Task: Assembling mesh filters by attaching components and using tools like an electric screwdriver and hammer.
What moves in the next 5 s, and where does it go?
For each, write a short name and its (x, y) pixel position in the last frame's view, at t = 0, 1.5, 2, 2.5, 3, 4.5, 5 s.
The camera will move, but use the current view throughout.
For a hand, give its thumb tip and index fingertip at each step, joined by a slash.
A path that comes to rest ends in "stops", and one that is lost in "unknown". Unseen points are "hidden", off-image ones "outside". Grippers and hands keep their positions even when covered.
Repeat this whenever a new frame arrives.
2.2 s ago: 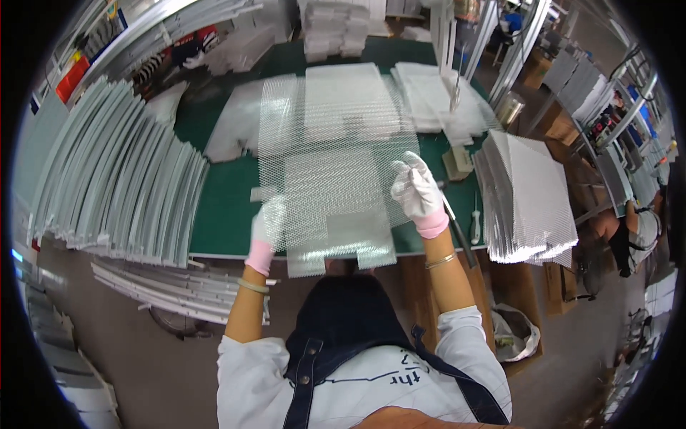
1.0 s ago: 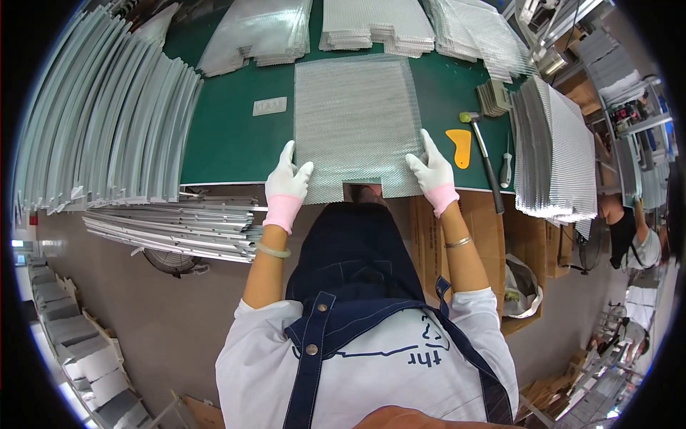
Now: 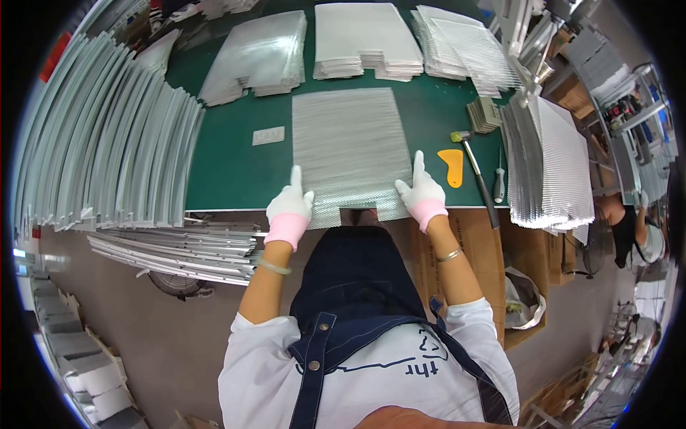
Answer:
notched fine metal mesh sheet: (364, 33) (367, 14) outside (359, 119) (348, 150) stops
left hand: (311, 194)/(293, 172) (336, 19)/(324, 20) (318, 29)/(319, 23) (295, 157)/(285, 141) (305, 189)/(284, 171) unknown
right hand: (399, 182)/(416, 158) (397, 60)/(407, 56) (426, 37)/(428, 36) (423, 143)/(425, 150) (407, 181)/(410, 160) (410, 184)/(413, 165) (405, 182)/(411, 168)

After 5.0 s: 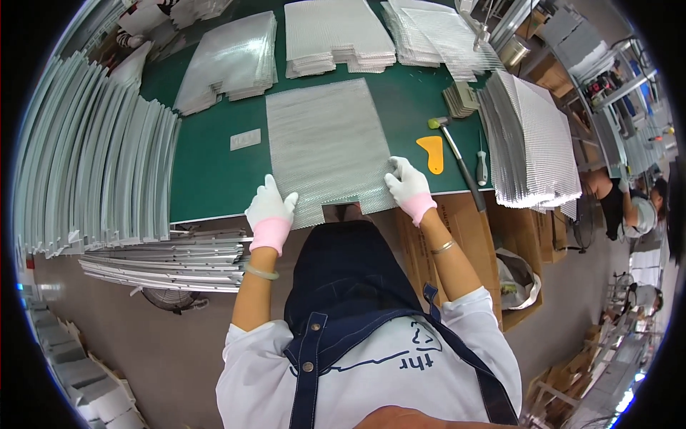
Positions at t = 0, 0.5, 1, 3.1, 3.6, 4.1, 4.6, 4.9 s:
notched coarse metal mesh sheet: (544, 137) (544, 137) (544, 137) (335, 146) stops
left hand: (294, 198)/(268, 177) (294, 196)/(288, 178) (317, 230)/(328, 244) (256, 188)/(275, 183) (288, 183)/(260, 165) (294, 185)/(268, 168) (295, 187)/(271, 169) (298, 186)/(275, 171)
right hand: (388, 175)/(392, 160) (381, 183)/(381, 178) (380, 184)/(382, 177) (435, 212)/(430, 211) (397, 173)/(399, 174) stops

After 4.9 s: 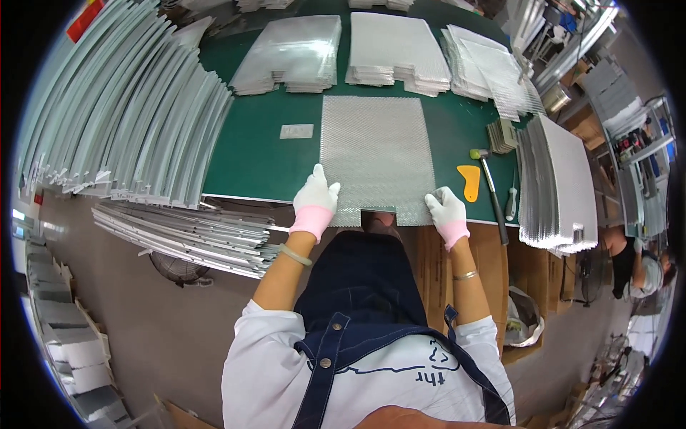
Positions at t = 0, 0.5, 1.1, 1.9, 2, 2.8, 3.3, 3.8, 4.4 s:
gray-green plastic latch handle: hidden hidden hidden (484, 143) (429, 187) (375, 237) (375, 231) (376, 231) (369, 238)
left hand: (336, 186)/(316, 168) (330, 188)/(325, 172) (328, 209)/(339, 211) (324, 201)/(334, 204) (324, 202)/(334, 206) (350, 220)/(353, 230) (350, 222)/(353, 232) (359, 232)/(358, 239) (354, 234)/(349, 245)
right hand: (427, 196)/(432, 198) (409, 200)/(412, 197) (402, 197)/(405, 193) (485, 151)/(488, 155) (442, 188)/(436, 188) (389, 231)/(380, 234) (389, 227)/(381, 230) (405, 220)/(395, 227) (395, 221)/(389, 231)

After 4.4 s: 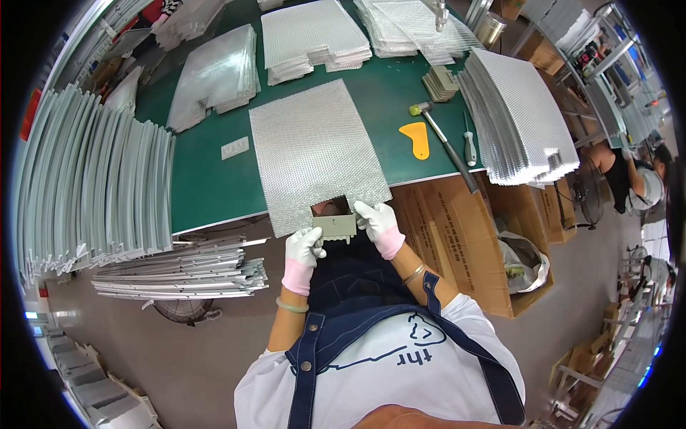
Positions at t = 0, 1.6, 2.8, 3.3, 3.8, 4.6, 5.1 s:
gray-green plastic latch handle: (334, 226) (331, 221) (303, 228) (304, 228) (302, 229) (328, 214) (325, 206)
left hand: (317, 227)/(316, 240) (330, 218)/(337, 212) (313, 223)/(309, 214) (312, 222)/(310, 213) (309, 222)/(307, 214) (318, 213)/(335, 207) (284, 213)/(291, 218)
right hand: (356, 202)/(354, 214) (357, 217)/(357, 228) (303, 214)/(285, 193) (305, 212)/(285, 192) (304, 213)/(284, 192) (321, 185)/(305, 165) (392, 191)/(392, 204)

